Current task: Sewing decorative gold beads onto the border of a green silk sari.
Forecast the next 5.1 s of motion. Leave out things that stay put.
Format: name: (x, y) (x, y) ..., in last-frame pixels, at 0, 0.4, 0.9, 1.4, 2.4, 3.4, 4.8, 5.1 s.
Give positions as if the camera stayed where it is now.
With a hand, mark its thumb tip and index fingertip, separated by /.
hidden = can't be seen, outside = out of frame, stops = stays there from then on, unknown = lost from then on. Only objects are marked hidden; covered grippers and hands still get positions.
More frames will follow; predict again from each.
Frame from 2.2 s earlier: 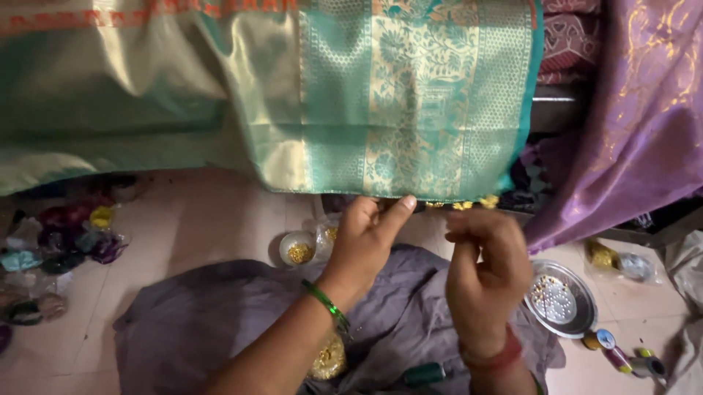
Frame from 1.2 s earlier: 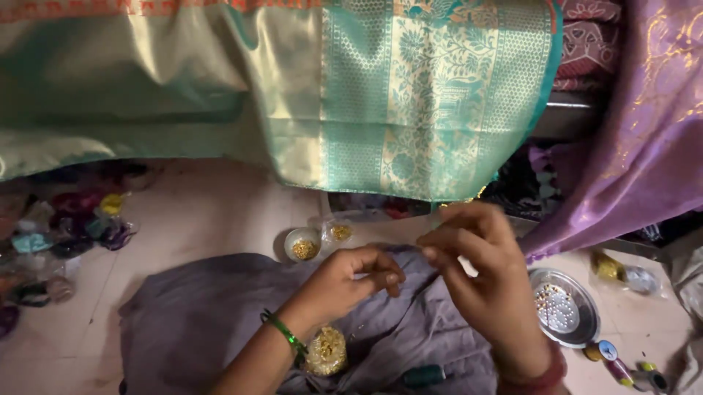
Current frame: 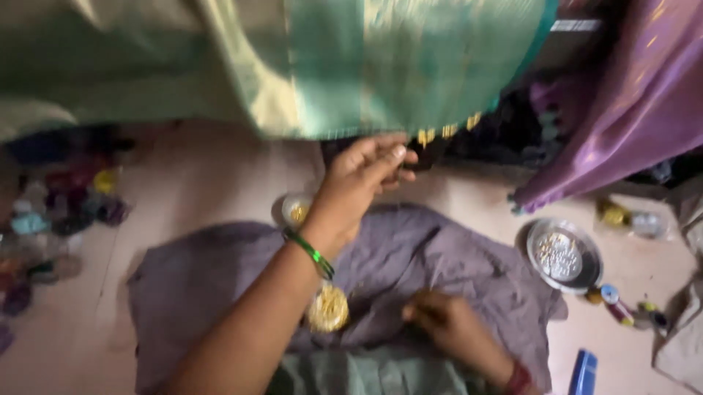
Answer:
needle with green thread: (406, 311) (430, 248) (429, 250) (424, 252) (421, 253) (394, 259) (383, 276) (381, 274)
small bunch of gold beads: hidden hidden hidden hidden (337, 290) (388, 254) (366, 263) (369, 261)
left hand: (395, 150)/(405, 149) (357, 275)/(355, 267) (361, 265)/(363, 265) (303, 220)/(314, 227) (333, 292)/(335, 286) (370, 250)/(381, 244) (342, 227)/(357, 226) (349, 231)/(362, 229)
right hand: (407, 315)/(409, 311) (434, 251)/(430, 252) (434, 254)/(430, 255) (429, 256)/(424, 258) (427, 256)/(422, 256) (405, 272)/(403, 261) (397, 298)/(396, 283) (395, 299)/(395, 284)

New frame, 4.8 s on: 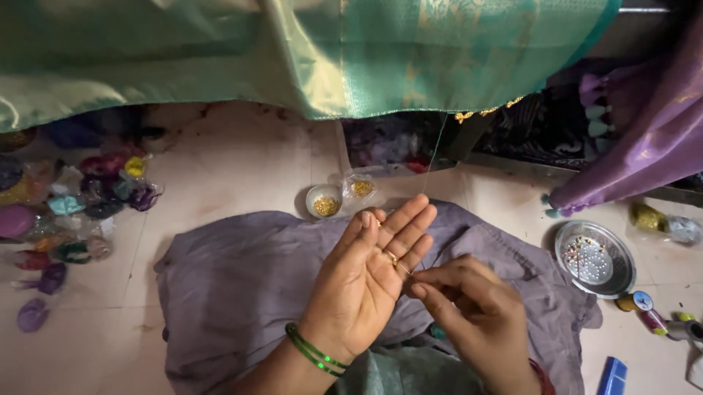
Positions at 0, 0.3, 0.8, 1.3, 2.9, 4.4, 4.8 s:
needle with green thread: (406, 271) (405, 269) (411, 267) (424, 263) hidden (426, 261) (437, 320)
small bunch of gold beads: (391, 257) (394, 254) (406, 262) (413, 253) (448, 209) stops
left hand: (369, 218)/(385, 218) (378, 222)/(392, 220) (392, 229)/(406, 228) (400, 247)/(416, 240) (423, 170)/(421, 163) (436, 292)/(439, 298) (437, 240)/(452, 243)
right hand: (421, 294)/(421, 278) (419, 294)/(420, 280) (423, 289)/(423, 275) (439, 291)/(443, 274) (685, 368)/(668, 371) (438, 266)/(427, 261) (437, 328)/(433, 328)

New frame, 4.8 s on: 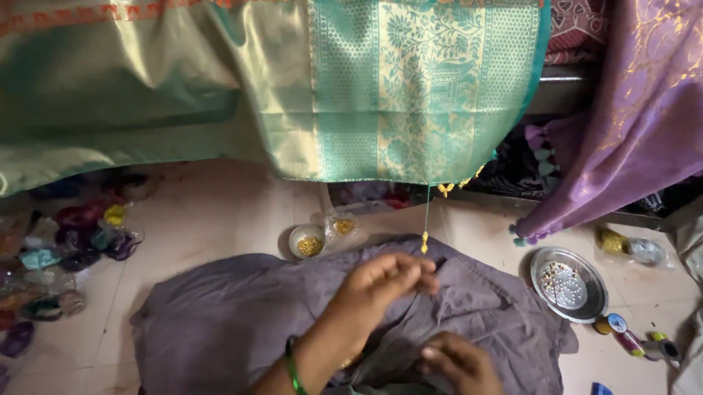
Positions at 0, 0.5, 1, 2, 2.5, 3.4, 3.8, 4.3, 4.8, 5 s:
needle with green thread: (424, 349) (536, 361) (560, 305) (416, 206) (419, 209) (410, 239) (400, 250) (392, 327) (382, 375) (377, 377)
small bunch of gold beads: (424, 242) (415, 189) (414, 187) (417, 197) stops
left hand: (414, 271)/(428, 272) (403, 202)/(414, 208) (405, 199)/(406, 203) (405, 198)/(408, 183) (409, 200)/(417, 198) (399, 239)/(407, 238) (398, 269)/(402, 268) (402, 221)/(403, 211) (398, 205)/(402, 203) (404, 193)/(413, 200)
right hand: (425, 357)/(421, 358) (547, 361)/(543, 357) (575, 309)/(575, 310) (419, 209)/(417, 200) (422, 207)/(421, 198) (431, 256)/(421, 239) (414, 258)/(398, 231) (395, 333)/(392, 334) (388, 391)/(384, 386) (380, 389)/(378, 385)

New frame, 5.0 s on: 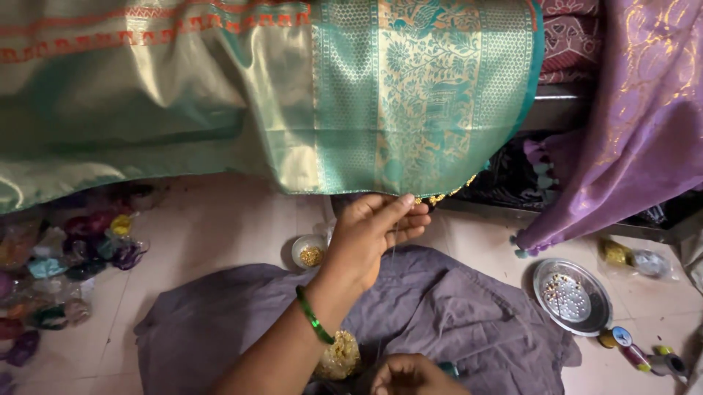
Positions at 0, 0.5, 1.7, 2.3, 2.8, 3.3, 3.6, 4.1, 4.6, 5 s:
green silk sari: (308, 97) (313, 92) (313, 97) (317, 97) (317, 97) (317, 97) (311, 100) (299, 142) stops
needle with green thread: (379, 384) (416, 249) (411, 211) (406, 235) (403, 237) (385, 315) (389, 353) (395, 323) (398, 315) (404, 309)
left hand: (406, 199)/(415, 206) (394, 196)/(380, 207) (402, 207)/(402, 201) (390, 221)/(401, 212) (380, 293)/(388, 284) (397, 212)/(407, 203) (393, 190)/(402, 191) (362, 252)/(362, 248) (336, 332)/(339, 331) (332, 334)/(329, 332)
right hand: outside/(380, 392) (421, 252)/(415, 249) (416, 211)/(414, 195) (423, 243)/(417, 232) (409, 245)/(414, 229) (392, 317)/(386, 318) (388, 359)/(389, 358) (397, 330)/(395, 331) (399, 319)/(399, 319) (407, 313)/(405, 315)

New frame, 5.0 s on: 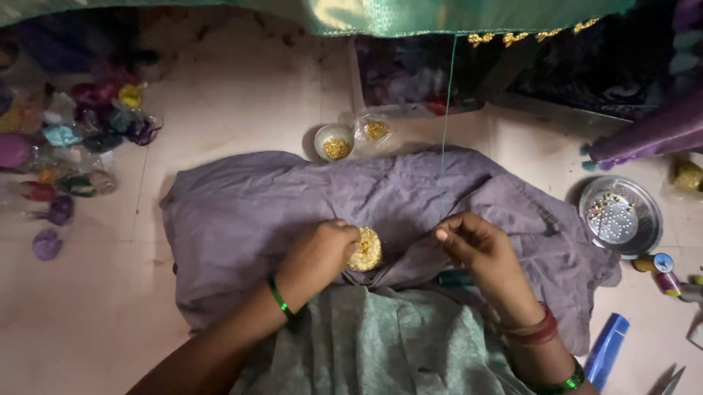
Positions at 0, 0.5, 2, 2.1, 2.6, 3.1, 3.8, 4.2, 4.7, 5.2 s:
needle with green thread: (438, 229) (436, 229) (421, 225) (421, 226) (420, 221) (423, 227) (420, 223) (442, 225) (438, 225) (435, 223)
small bunch of gold beads: hidden hidden (411, 205) (411, 205) (410, 216) (408, 218) (416, 219) (412, 216) (445, 232) (441, 230)
left hand: (356, 246)/(353, 244) (392, 227)/(394, 227) (366, 176)/(382, 192) (366, 176)/(382, 192) (377, 185)/(395, 188) (369, 181)/(390, 189) (386, 176)/(404, 188) (397, 183)/(410, 193) (417, 214)/(434, 211) (416, 217)/(441, 212)
right hand: (441, 235)/(439, 236) (440, 233)/(439, 236) (429, 249)/(433, 234) (430, 248)/(434, 231) (431, 241)/(434, 231) (438, 249)/(439, 234) (438, 250)/(438, 236) (445, 247)/(452, 237) (455, 256)/(457, 241) (449, 254)/(452, 239)

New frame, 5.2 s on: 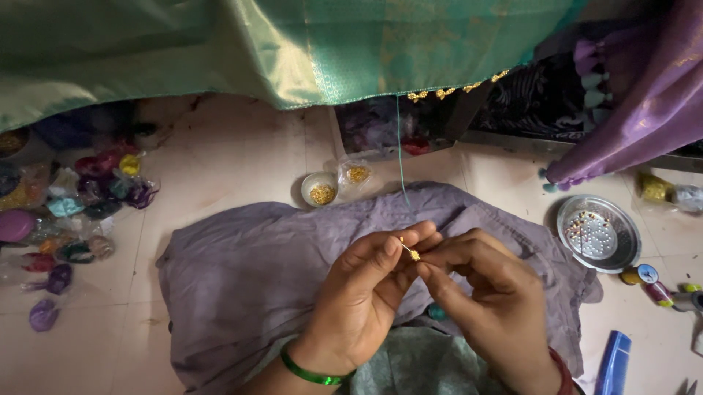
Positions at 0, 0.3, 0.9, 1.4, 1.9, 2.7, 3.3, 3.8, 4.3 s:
needle with green thread: (409, 249) (411, 250) (442, 255) (467, 251) (462, 251) (463, 254) (421, 266) (411, 272) (415, 272)
small bunch of gold beads: (414, 255) (416, 255) (442, 256) (467, 252) (463, 252) (464, 255) (425, 267) (411, 271) (418, 275)
left hand: (389, 245)/(412, 238) (392, 245)/(412, 239) (373, 224)/(394, 182) (383, 271)/(387, 256) (377, 310)/(380, 301) (387, 298)/(378, 301) (390, 258)/(390, 255) (388, 262)/(394, 254) (395, 273)/(399, 262)
right hand: (425, 276)/(426, 262) (429, 277)/(428, 265) (444, 267)/(445, 224) (478, 256)/(458, 240) (467, 257)/(459, 246) (468, 261)/(459, 251) (430, 278)/(422, 262) (428, 294)/(422, 279) (425, 290)/(422, 276)

